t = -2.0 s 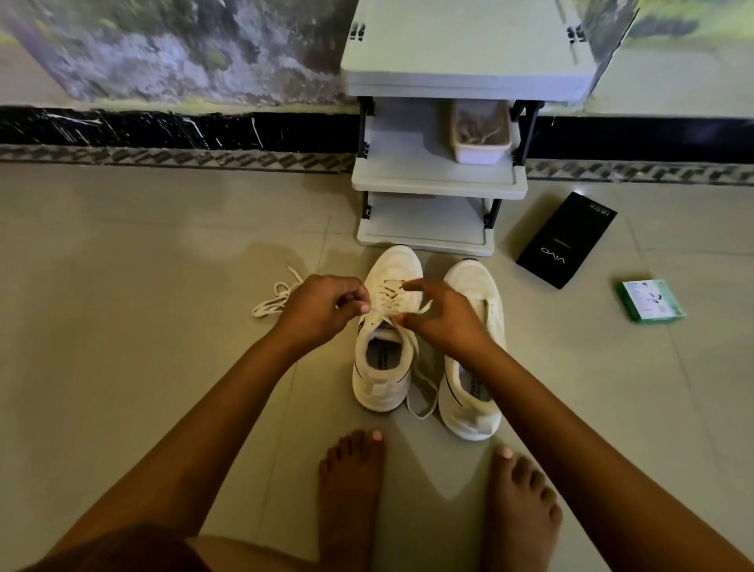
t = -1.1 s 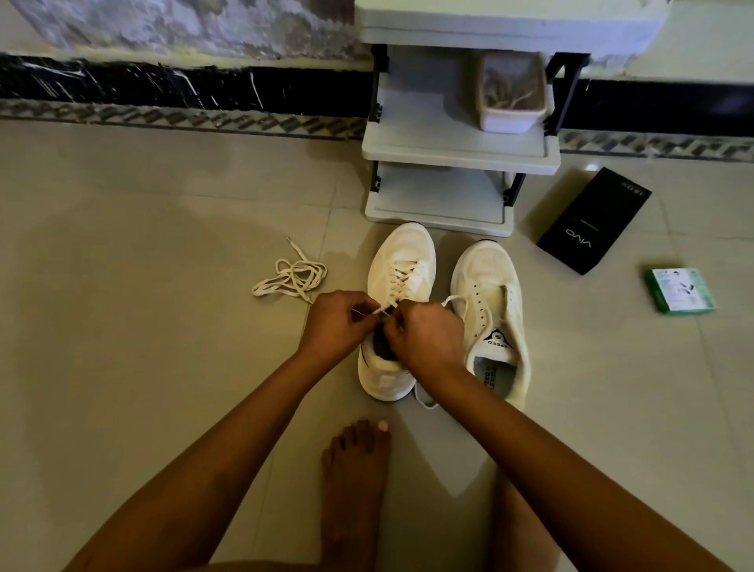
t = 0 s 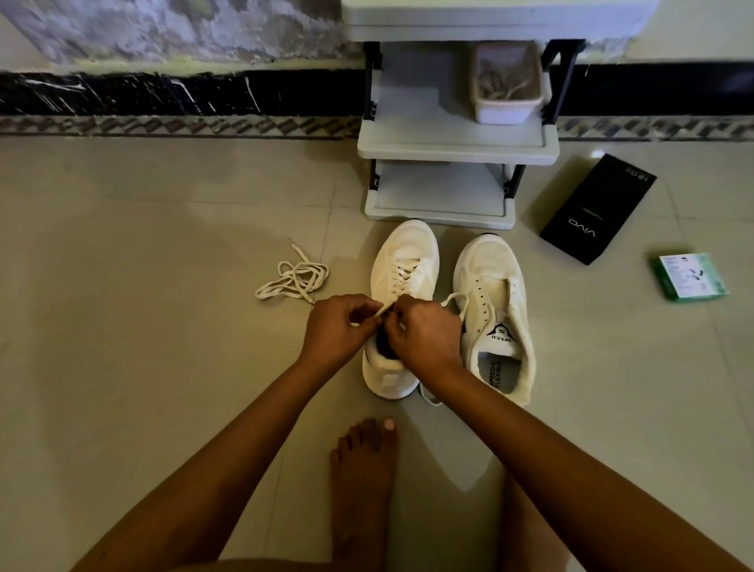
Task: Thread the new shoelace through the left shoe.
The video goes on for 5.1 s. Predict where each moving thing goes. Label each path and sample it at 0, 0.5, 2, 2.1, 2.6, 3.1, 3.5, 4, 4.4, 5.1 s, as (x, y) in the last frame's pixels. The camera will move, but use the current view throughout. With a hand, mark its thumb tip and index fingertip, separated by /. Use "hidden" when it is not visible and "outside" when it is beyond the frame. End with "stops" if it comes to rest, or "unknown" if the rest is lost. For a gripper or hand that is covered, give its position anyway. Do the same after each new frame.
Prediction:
white shoelace: (397, 295) (396, 292) (387, 303) (383, 302) (400, 295) (395, 292) (386, 256) (391, 249) (390, 243) (389, 277)
left hand: (380, 318)/(384, 306) (371, 313)/(384, 306) (267, 193)/(271, 205) (269, 189)/(278, 204) (393, 306)/(389, 299) (350, 249)/(365, 266) (367, 81)/(380, 83) (363, 70)/(369, 66) (393, 72)/(396, 53) (349, 173)/(361, 158)
right hand: (390, 306)/(399, 310) (394, 307)/(398, 310) (402, 327)/(407, 284) (401, 328)/(411, 294) (424, 308)/(424, 311) (435, 281)/(442, 304) (438, 62)/(438, 109) (430, 101)/(428, 75) (406, 76)/(402, 65) (421, 166)/(410, 158)

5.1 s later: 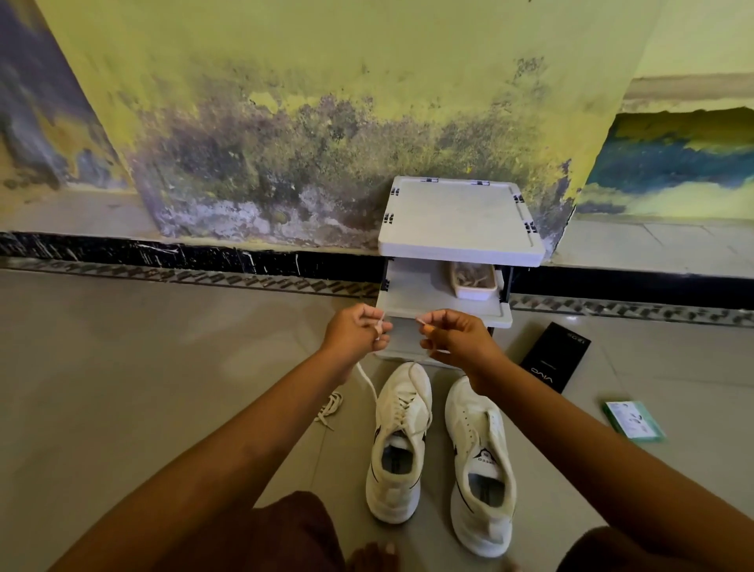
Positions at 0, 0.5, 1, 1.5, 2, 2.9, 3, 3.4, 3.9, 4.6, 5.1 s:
white shoelace: (401, 395) (406, 386) (411, 388) (407, 384) (408, 384) (404, 405) (404, 415) (401, 424) (401, 423) (403, 408) (400, 419)
left hand: (378, 327)/(386, 319) (404, 339)/(403, 329) (411, 339)/(417, 339) (402, 340)/(396, 334) (413, 367)/(414, 361) (400, 384)/(390, 385) (385, 416)/(375, 409) (342, 420)/(344, 411) (385, 427)/(383, 426) (382, 381)/(394, 386) (382, 383)/(384, 377)
right hand: (422, 327)/(416, 323) (412, 349)/(411, 346) (416, 345)/(420, 347) (405, 350)/(415, 354) (416, 348)/(416, 357) (414, 400)/(424, 401) (422, 423)/(432, 420) (449, 434)/(446, 421) (415, 428)/(415, 423) (425, 391)/(419, 401) (416, 395)/(414, 409)

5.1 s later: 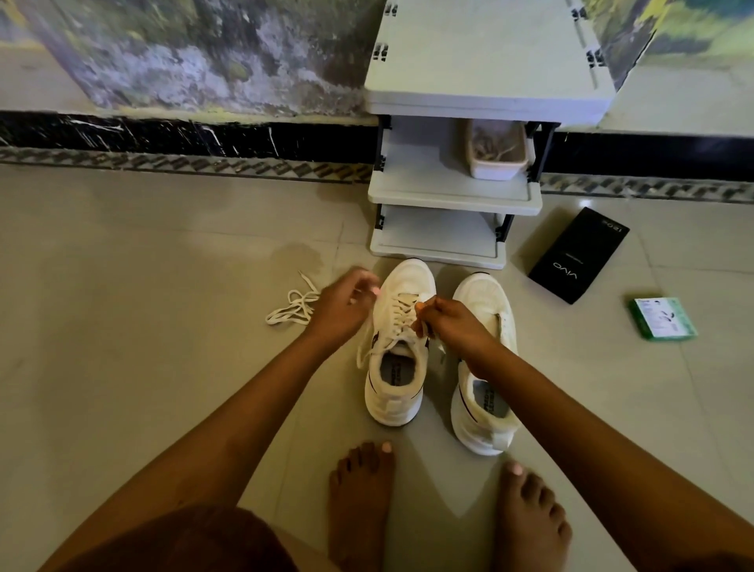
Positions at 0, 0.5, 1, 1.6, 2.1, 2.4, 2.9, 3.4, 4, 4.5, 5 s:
white shoelace: (397, 328) (401, 332) (401, 329) (397, 322) (404, 321) (402, 322) (398, 330) (400, 330) (401, 331) (399, 337) (400, 347)
left hand: (376, 287)/(379, 280) (378, 330)/(378, 329) (377, 325)/(378, 335) (386, 317)/(393, 308) (401, 325)/(407, 318) (399, 325)/(407, 322) (398, 318)/(395, 322) (400, 358)/(408, 351) (414, 347)/(411, 332) (377, 333)/(375, 331) (343, 346)/(339, 347)
right hand: (416, 301)/(414, 316) (418, 335)/(421, 330) (417, 332)/(413, 337) (405, 316)/(391, 312) (396, 321)/(402, 312) (404, 318)/(414, 323) (401, 330)/(407, 329) (404, 322)/(415, 322) (413, 323)/(420, 328) (417, 328)/(429, 334) (439, 343)/(444, 338)

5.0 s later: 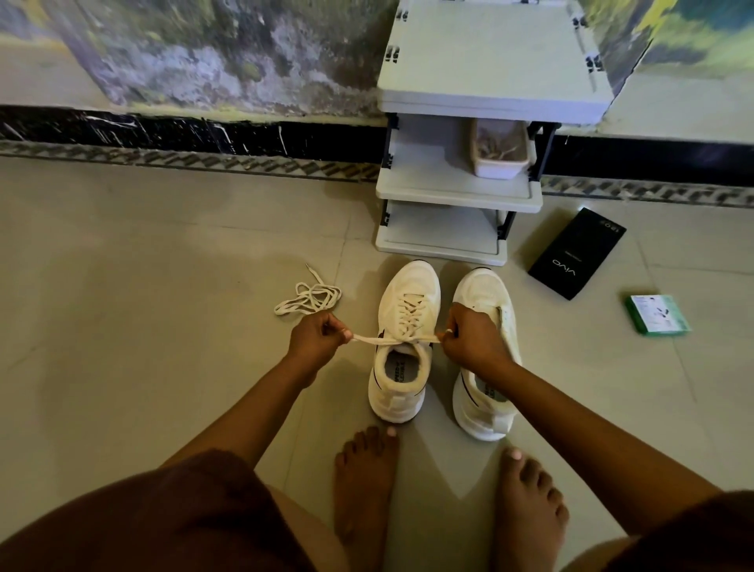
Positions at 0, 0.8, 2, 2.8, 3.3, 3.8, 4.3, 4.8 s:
white sneaker: (404, 342) (404, 342) (349, 332) hidden hidden hidden hidden hidden
white shoelace: (405, 335) (407, 337) (365, 330) (369, 318) stops
white shoelace: (311, 298) (311, 298) (311, 298) (320, 290) (319, 289) (353, 219) (577, 96) (591, 112)
left hand: (350, 334)/(347, 334) (349, 340)/(345, 339) (359, 356)/(357, 318) (319, 314)/(325, 307) (300, 282)/(303, 280) (383, 101)/(394, 110) outside outside
right hand: (442, 331)/(448, 325) (445, 334)/(449, 319) (376, 331)/(387, 315) (325, 265)/(331, 263) (327, 257)/(325, 259) (457, 105)/(451, 110) outside outside

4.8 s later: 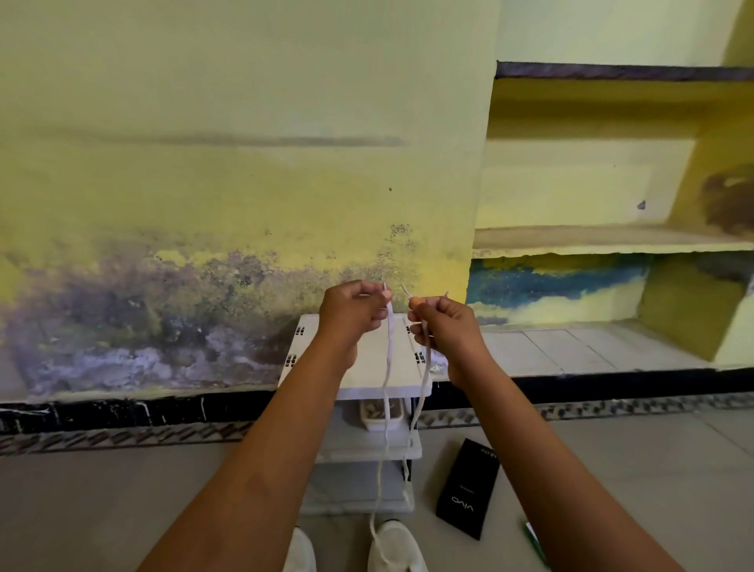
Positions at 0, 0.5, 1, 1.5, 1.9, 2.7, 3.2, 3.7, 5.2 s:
white shoelace: (395, 419) (390, 416) (405, 419) (394, 429) (379, 466) (376, 450) (410, 430) (384, 432) (421, 491)
left hand: (389, 292)/(387, 290) (397, 294)/(395, 289) (406, 298)/(406, 292) (373, 300)/(374, 299) (328, 324)/(331, 319) (332, 332)/(332, 325) (262, 378)/(268, 367) (387, 386)/(386, 397) (392, 357)/(413, 361)
right hand: (412, 300)/(412, 308) (402, 300)/(399, 303) (407, 303)/(405, 312) (395, 342)/(389, 364) (418, 419)/(406, 422) (357, 385)/(360, 409) (426, 426)/(431, 443) (395, 383)/(398, 405) (391, 383)/(372, 395)

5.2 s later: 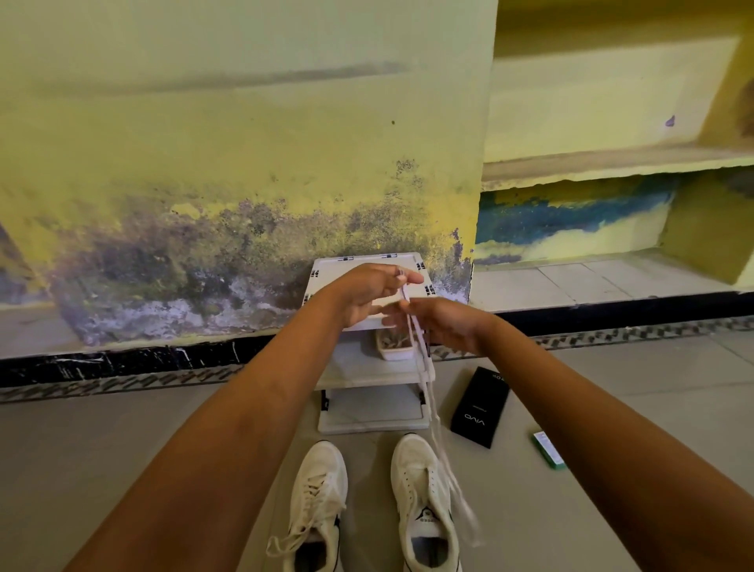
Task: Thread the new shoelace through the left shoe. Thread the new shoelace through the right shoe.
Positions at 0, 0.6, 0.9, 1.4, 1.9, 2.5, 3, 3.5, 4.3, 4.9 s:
white shoelace: (430, 395) (475, 411) (472, 487) (473, 506) (474, 484) (474, 486) (474, 486) (475, 486) (418, 486) (399, 479)
left hand: (400, 282)/(419, 284) (383, 350)/(390, 346) (424, 400)/(427, 397) (422, 480)/(406, 457) (416, 473)/(402, 462) (406, 483)/(402, 471) (405, 486)/(401, 475) (401, 482)/(402, 476) outside (370, 539)/(360, 543)
right hand: (399, 306)/(383, 317) (474, 421)/(478, 431) (428, 415)/(421, 415) (421, 464)/(420, 464) (421, 473)/(419, 474) (411, 477)/(408, 483) (410, 481)/(407, 485) (410, 483)/(404, 481) (410, 494)/(416, 459) (411, 493)/(417, 460)

